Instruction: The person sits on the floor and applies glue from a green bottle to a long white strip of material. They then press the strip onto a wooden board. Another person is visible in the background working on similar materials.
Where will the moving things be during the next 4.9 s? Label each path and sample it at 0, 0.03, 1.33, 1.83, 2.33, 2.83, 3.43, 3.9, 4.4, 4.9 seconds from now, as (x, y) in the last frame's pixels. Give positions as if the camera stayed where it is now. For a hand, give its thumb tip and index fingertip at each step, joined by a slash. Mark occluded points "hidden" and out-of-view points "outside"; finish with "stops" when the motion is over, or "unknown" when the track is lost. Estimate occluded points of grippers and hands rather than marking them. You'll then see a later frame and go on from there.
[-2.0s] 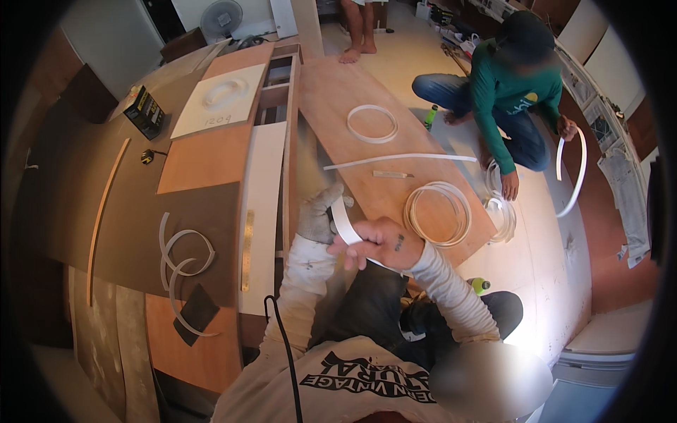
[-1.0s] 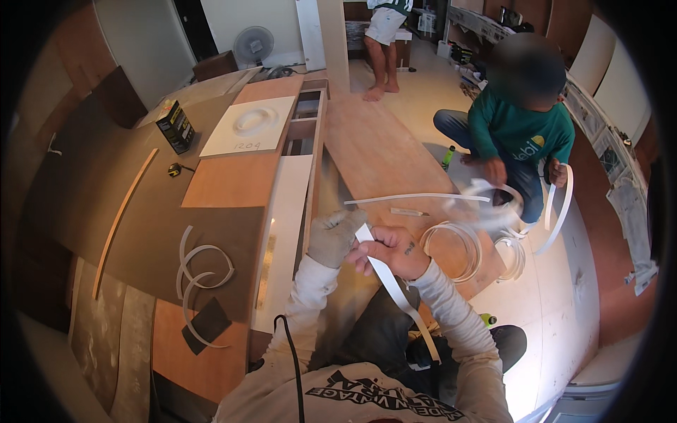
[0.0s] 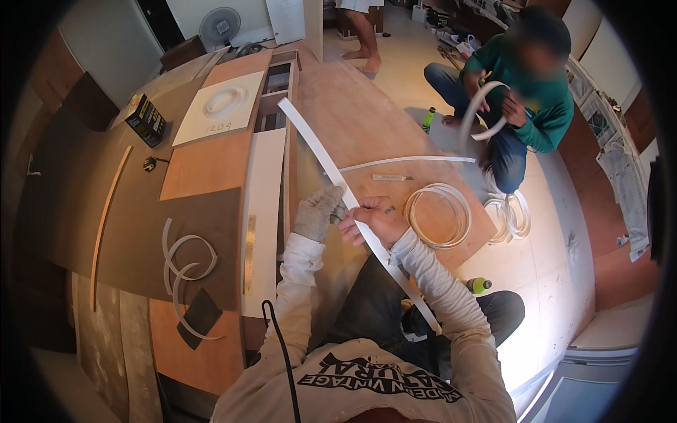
long white edge-banding strip: (357, 214) (356, 214) (359, 209) (347, 216) (335, 222) (347, 212) (350, 229) (338, 237) (361, 262) (319, 249)
left hand: (335, 188)/(341, 191) (336, 188)/(341, 193) (349, 188)/(354, 197) (335, 169)/(338, 176) (321, 167)/(324, 172) (332, 183)/(345, 196) (357, 233)/(364, 207) (334, 201)/(343, 187) (318, 177)/(324, 165) (297, 204)/(305, 190)
right hand: (352, 212)/(345, 215) (352, 213)/(345, 216) (355, 220)/(347, 222) (363, 253)/(347, 248) (359, 285)/(344, 282) (358, 245)/(360, 256) (350, 240)/(354, 257) (359, 268)/(363, 285) (422, 350)/(426, 358) (417, 254)/(416, 252)

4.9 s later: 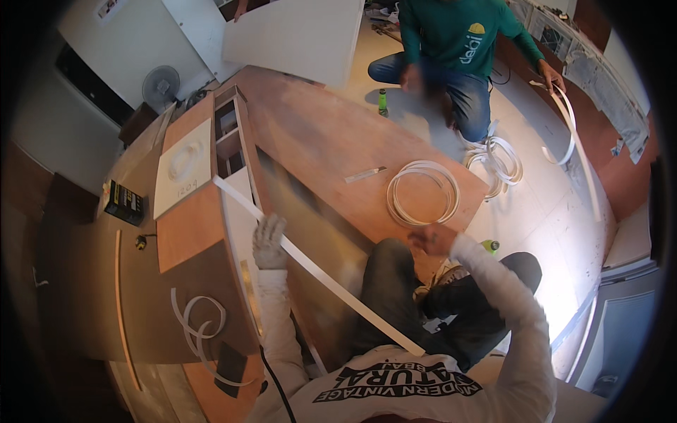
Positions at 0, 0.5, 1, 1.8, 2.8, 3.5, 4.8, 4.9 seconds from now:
long white edge-banding strip: (315, 271) (330, 279) (332, 282) (326, 284) (322, 289) (368, 263) (450, 239) (442, 249)
utility knife: (364, 174) (380, 169) (203, 213) (194, 236) stops
large coil of white edge banding: (423, 195) (423, 195) (423, 195) (427, 195) (578, 226) (541, 312) stops
left hand: (281, 235)/(282, 221) (303, 261)/(306, 250) (286, 255)/(288, 241) (296, 258)/(299, 250) (285, 255)/(287, 247) (328, 229)/(337, 208) (335, 221)/(329, 207) (388, 236)/(390, 211)
right hand: (411, 244)/(412, 242) (370, 177)/(369, 169) (207, 198)/(201, 185) (418, 235)/(422, 225) (556, 267)/(554, 259) (531, 268)/(536, 260) (468, 264)/(470, 281) (456, 267)/(458, 283)

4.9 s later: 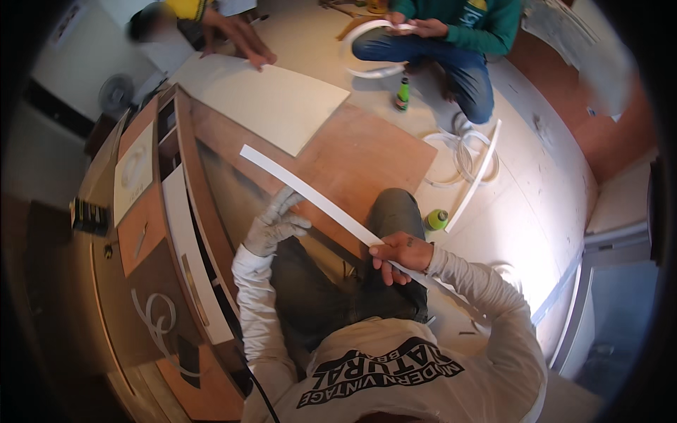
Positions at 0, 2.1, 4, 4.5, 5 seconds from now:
long white edge-banding strip: (354, 227) (329, 204) (355, 209) stops
left hand: (285, 219)/(291, 191) (272, 209)/(271, 200) (298, 211)/(299, 193) (307, 157)/(298, 120) (337, 269)/(333, 228)
right hand: (372, 247)/(380, 265) (559, 167)/(553, 134) unknown

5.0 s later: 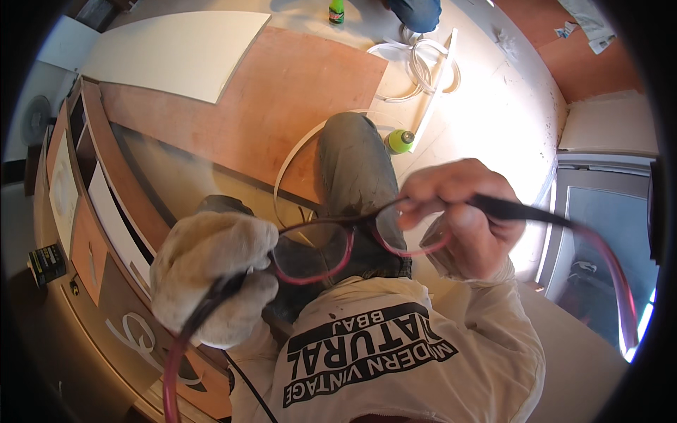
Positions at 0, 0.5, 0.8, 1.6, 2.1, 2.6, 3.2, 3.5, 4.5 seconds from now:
long white edge-banding strip: (291, 154) (291, 154) (291, 154) (248, 102) (213, 135) (248, 189) (261, 203) (260, 234) (247, 218)
left hand: (274, 293)/(243, 228) outside/(216, 419) (183, 337)/(167, 266) (248, 115)/(252, 125) (214, 127)/(251, 126) (201, 141)/(200, 150) (153, 154)/(164, 166) (140, 176)/(162, 152) (224, 196)/(230, 174)
right hand: (454, 211)/(444, 183) (546, 371)/(546, 371) (531, 228)/(502, 189) (308, 187)/(303, 182) (273, 193)/(263, 195) (315, 211)/(306, 215) (398, 225)/(386, 222) (399, 231)/(389, 228) (237, 189)/(244, 207)

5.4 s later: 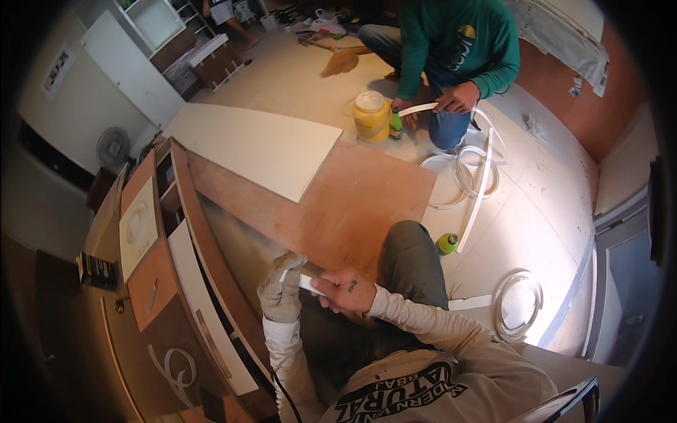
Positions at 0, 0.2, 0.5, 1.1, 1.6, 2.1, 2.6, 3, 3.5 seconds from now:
long white edge-banding strip: (311, 284) (319, 293) (318, 296) (326, 281) (323, 276) (279, 298) (315, 302) (271, 292) (329, 306)
left hand: (297, 274)/(299, 261) (306, 283)/(312, 267) (311, 284)/(313, 265) (321, 291)/(322, 278) (303, 342)/(311, 322) (184, 380)/(194, 376) (245, 372)/(278, 343) (243, 301)/(305, 296) (331, 325)/(348, 323)
right hand: (315, 283)/(319, 296) (306, 281)/(310, 293) (310, 286)/(313, 299) (322, 275)/(319, 279) (342, 252)/(343, 258) (346, 239)/(353, 242) (342, 208)/(341, 202) (327, 240)/(330, 235) (360, 199)/(358, 202)

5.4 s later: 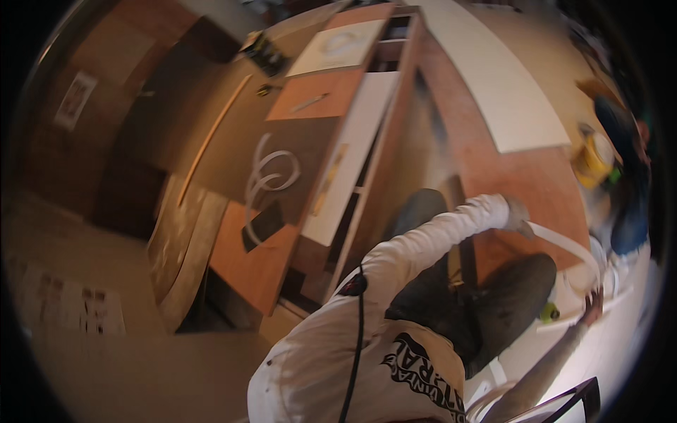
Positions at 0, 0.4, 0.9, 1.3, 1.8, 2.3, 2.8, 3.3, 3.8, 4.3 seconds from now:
long white edge-banding strip: (542, 232) (463, 223) (457, 282) (471, 255) (477, 221) (479, 198) (470, 206) (469, 225) (472, 223) (458, 222)
green plastic glue bottle: (549, 312) (549, 312) (549, 312) (549, 312) (549, 312) (549, 312) (549, 312) (545, 309) (591, 313) (560, 274)
left hand: (516, 236)/(510, 229) (452, 227)/(451, 227) (425, 296)/(441, 276) (443, 272)/(455, 250) (448, 222)/(462, 210) (465, 205)/(474, 190) (451, 208)/(466, 193) (453, 224)/(467, 213) (458, 219)/(463, 211) (437, 216)/(448, 210)
right hand: (596, 290)/(599, 282) (580, 269)/(585, 259) (562, 240)/(567, 226) (577, 227)/(580, 215) (568, 250)/(573, 238) (583, 334)/(588, 333) (528, 336)/(513, 326) (542, 308)/(537, 296) (588, 328)/(591, 317) (567, 301)/(567, 289)

